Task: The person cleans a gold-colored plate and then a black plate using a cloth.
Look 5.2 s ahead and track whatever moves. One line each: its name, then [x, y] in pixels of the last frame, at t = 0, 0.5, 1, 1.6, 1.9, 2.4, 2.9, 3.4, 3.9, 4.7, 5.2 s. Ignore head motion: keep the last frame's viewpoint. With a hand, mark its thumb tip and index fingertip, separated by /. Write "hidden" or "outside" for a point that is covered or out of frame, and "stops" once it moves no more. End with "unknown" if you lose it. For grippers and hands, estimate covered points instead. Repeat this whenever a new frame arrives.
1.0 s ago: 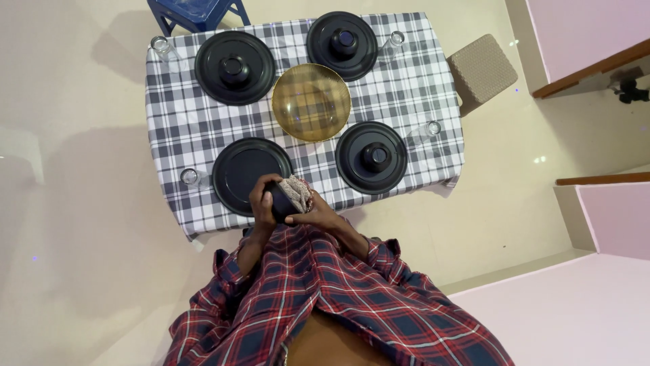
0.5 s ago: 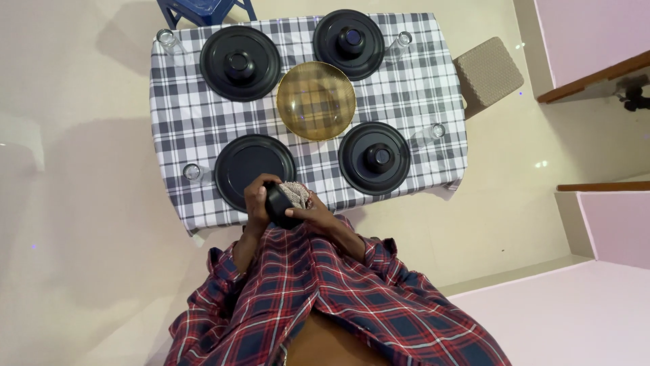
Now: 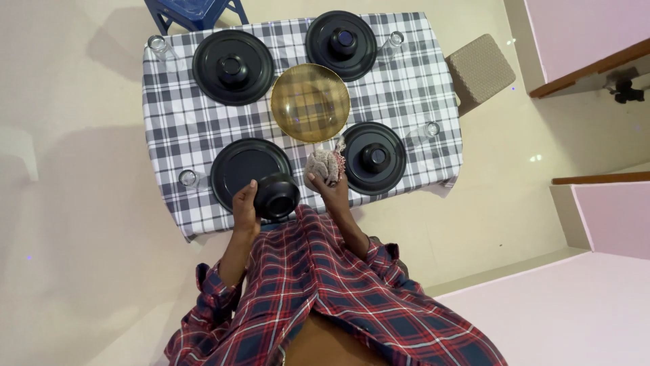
small black bowl: [276, 196] [286, 198] [274, 166] [302, 194] [288, 179] [292, 207] [291, 215] [291, 208] [271, 185] [297, 176] [297, 177]
patterned grey and red cloth: [325, 165] [278, 164] [300, 179] [303, 167] [318, 176] [313, 184] [305, 192] [313, 187] [304, 195] [318, 208] [318, 210]
left hand: [252, 181]/[260, 192] [283, 186]/[279, 202] [275, 171]/[276, 182] [287, 177]/[285, 195] [259, 168]/[268, 171] [273, 177]/[284, 184] [278, 179]/[281, 197] [279, 181]/[280, 192] [275, 180]/[270, 184] [301, 198]/[310, 193] [298, 193]/[291, 175]
right hand: [311, 175]/[318, 161] [283, 169]/[279, 162] [305, 178]/[294, 182] [322, 163]/[308, 163] [312, 175]/[312, 166] [307, 202]/[297, 181] [302, 210]/[296, 192] [309, 207]/[297, 182] [296, 198]/[300, 172] [318, 188]/[318, 182] [319, 191]/[320, 183]

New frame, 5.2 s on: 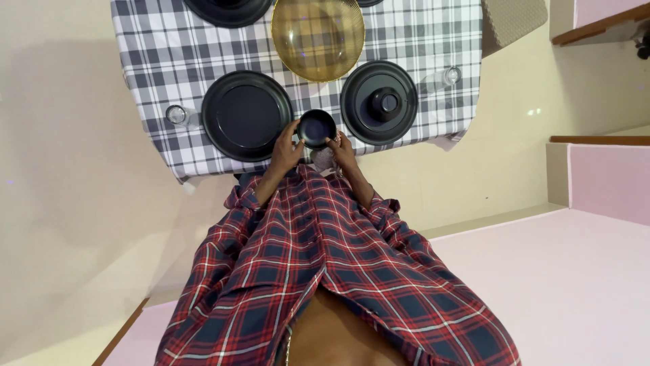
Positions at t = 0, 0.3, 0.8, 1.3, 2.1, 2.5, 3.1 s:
small black bowl: [316, 128] [317, 127] [313, 125] [248, 128] [218, 118] [222, 117] [222, 103]
patterned grey and red cloth: [324, 159] [323, 157] [323, 144] [282, 144] [281, 141] [300, 142] [274, 95]
left hand: [304, 139]/[298, 118] [305, 137]/[298, 116] [301, 135]/[303, 136] [237, 123]/[246, 132] [247, 122]/[226, 120] [246, 123]/[224, 120] [233, 165]/[235, 163]
right hand: [327, 138]/[328, 130] [326, 135]/[328, 127] [321, 133]/[327, 118] [268, 129]/[274, 117] [286, 127]/[285, 126] [304, 132]/[316, 129] [310, 135]/[286, 101]

